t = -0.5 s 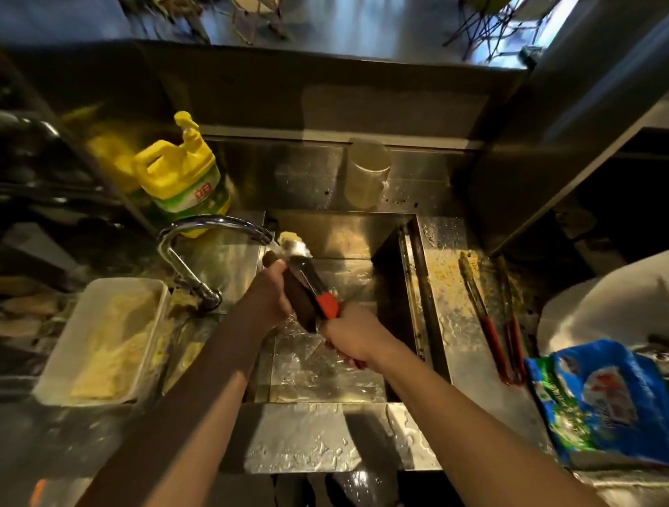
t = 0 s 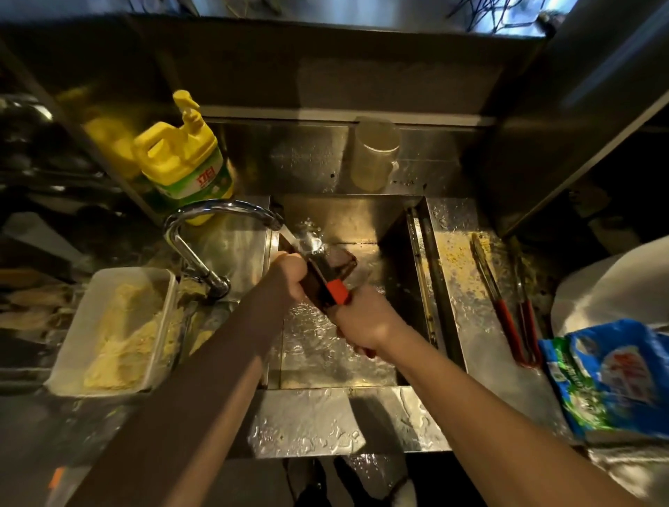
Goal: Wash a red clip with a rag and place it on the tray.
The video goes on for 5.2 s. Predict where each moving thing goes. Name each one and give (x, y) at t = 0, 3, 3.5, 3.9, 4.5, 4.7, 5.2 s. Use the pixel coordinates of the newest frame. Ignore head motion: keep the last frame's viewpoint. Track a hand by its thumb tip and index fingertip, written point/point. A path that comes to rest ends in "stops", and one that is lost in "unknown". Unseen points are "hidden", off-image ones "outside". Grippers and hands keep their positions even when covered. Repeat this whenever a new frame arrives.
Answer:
short red-handled metal tongs: (334, 287) (337, 286) (336, 281) (370, 301) (429, 279) (490, 285) outside
dark brown rag: (326, 272) (322, 267) (332, 272) (292, 270) (348, 281) (396, 280) (552, 330)
left hand: (305, 264)/(328, 260) (313, 262)/(320, 260) (306, 260)/(316, 255) (288, 250)/(286, 259) (361, 255)/(353, 260) (418, 250)/(408, 253) (587, 311)/(578, 303)
right hand: (338, 311)/(338, 315) (329, 306)/(332, 306) (330, 304)/(332, 305) (366, 324)/(372, 328) (435, 305)/(428, 265) (495, 317)/(481, 289) outside

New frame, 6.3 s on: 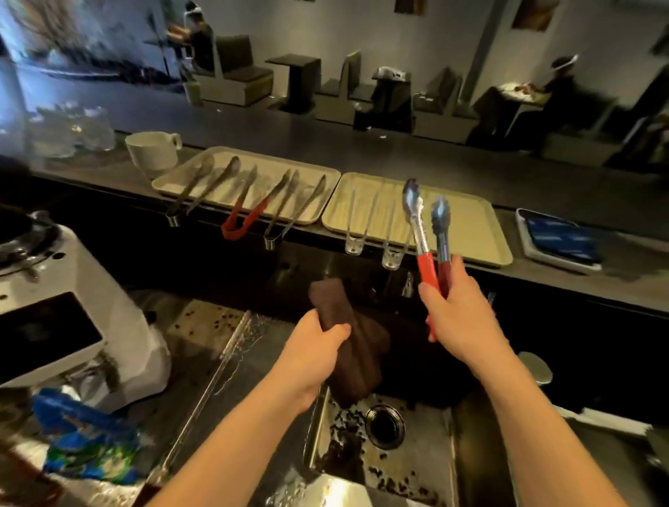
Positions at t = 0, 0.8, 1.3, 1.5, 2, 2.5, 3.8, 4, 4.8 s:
short red-handled metal tongs: (433, 259) (441, 234) (436, 237) (436, 237) hidden hidden hidden hidden hidden
dark brown rag: (350, 343) (362, 324) (297, 337) (240, 366) (42, 502) outside outside outside outside
left hand: (346, 324)/(349, 315) (360, 305)/(363, 300) (294, 322)/(300, 313) (232, 343)/(227, 335) (25, 487)/(32, 473) outside outside outside outside
right hand: (419, 280)/(430, 267) (428, 237)/(467, 241) (328, 269)/(328, 280) (255, 306)/(251, 315) (66, 424)/(64, 429) (1, 478)/(6, 471) outside outside outside

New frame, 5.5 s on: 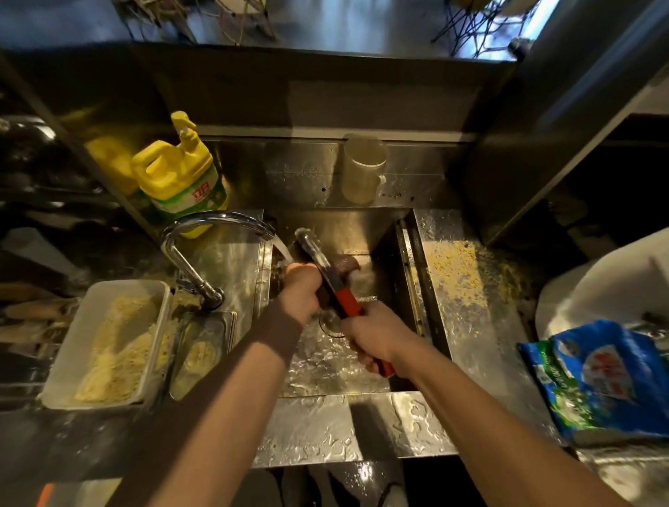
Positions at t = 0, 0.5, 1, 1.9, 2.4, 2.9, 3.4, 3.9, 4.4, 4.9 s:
long red-handled metal tongs: (344, 299) (343, 299) (366, 299) (364, 305) (339, 310) (340, 300) (347, 295) (391, 298) (417, 288) (662, 386)
dark brown rag: (329, 277) (337, 279) (321, 268) (321, 283) (310, 271) (314, 262) (335, 263) (301, 274) (342, 299) (559, 369)
left hand: (309, 268)/(312, 263) (309, 267)/(317, 264) (312, 259)/(309, 262) (295, 261)/(319, 265) (306, 268)/(304, 269) (301, 260)/(307, 261) (309, 263)/(316, 261) (292, 256)/(293, 258) (351, 274)/(350, 276) (588, 338)/(591, 352)
right hand: (338, 334)/(343, 332) (340, 333)/(346, 326) (373, 341)/(378, 336) (363, 331)/(364, 308) (343, 339)/(339, 326) (341, 328)/(337, 316) (349, 328)/(348, 318) (400, 331)/(396, 321) (425, 318)/(419, 272) outside/(658, 380)

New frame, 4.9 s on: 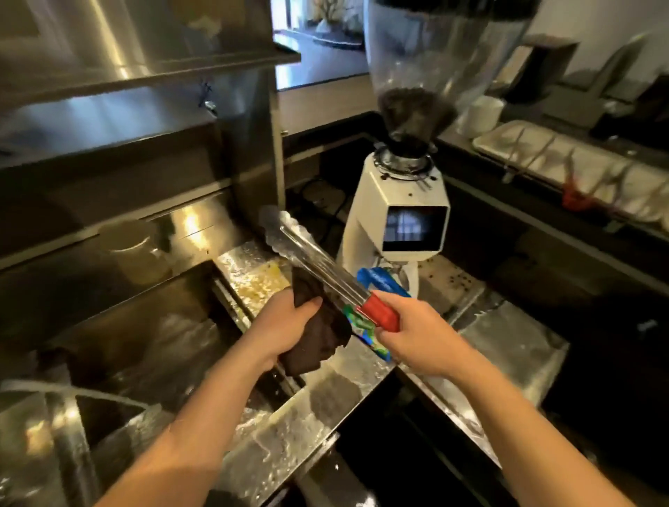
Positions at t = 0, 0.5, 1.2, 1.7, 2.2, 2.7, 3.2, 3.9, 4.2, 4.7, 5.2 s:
long red-handled metal tongs: (364, 301) (656, 292) outside outside outside hidden hidden hidden hidden hidden hidden
dark brown rag: (314, 329) (665, 309) outside outside outside outside (371, 362) outside outside outside outside
left hand: (317, 296)/(324, 305) (572, 291)/(589, 289) outside outside outside (580, 323)/(568, 312) (328, 353)/(327, 327) (35, 457)/(30, 445) (3, 425)/(6, 405) outside (28, 438)/(35, 437)
right hand: (378, 330)/(354, 300) (658, 320)/(637, 270) outside outside outside (593, 305)/(586, 295) (334, 335)/(327, 319) outside outside outside outside

